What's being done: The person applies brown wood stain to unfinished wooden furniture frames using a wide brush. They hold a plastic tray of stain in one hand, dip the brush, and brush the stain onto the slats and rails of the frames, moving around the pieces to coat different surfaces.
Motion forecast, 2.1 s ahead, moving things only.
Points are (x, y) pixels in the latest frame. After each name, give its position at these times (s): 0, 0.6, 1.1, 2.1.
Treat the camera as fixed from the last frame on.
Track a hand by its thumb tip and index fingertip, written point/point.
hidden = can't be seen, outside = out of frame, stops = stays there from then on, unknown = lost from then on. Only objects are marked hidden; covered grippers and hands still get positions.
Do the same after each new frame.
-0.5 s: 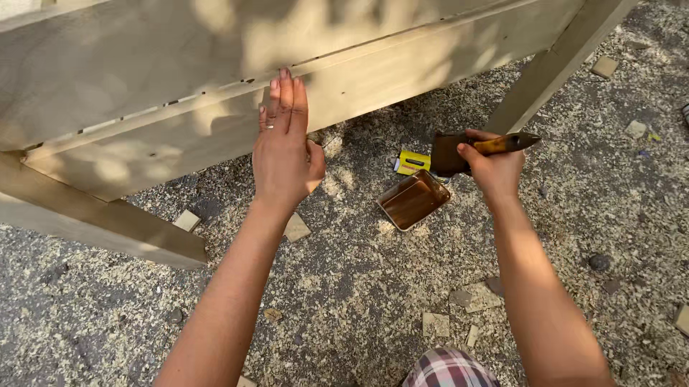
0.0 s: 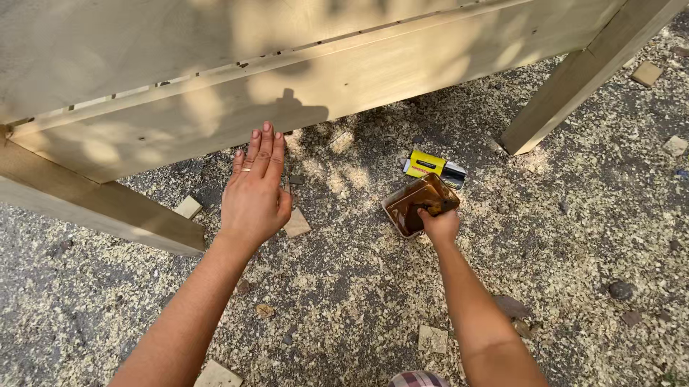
wide paintbrush with yellow and black handle: (424, 211) (421, 1) hidden hidden
left hand: (279, 184)/(279, 122) (133, 90)/outside outside outside
right hand: (406, 191)/(425, 192) outside unknown

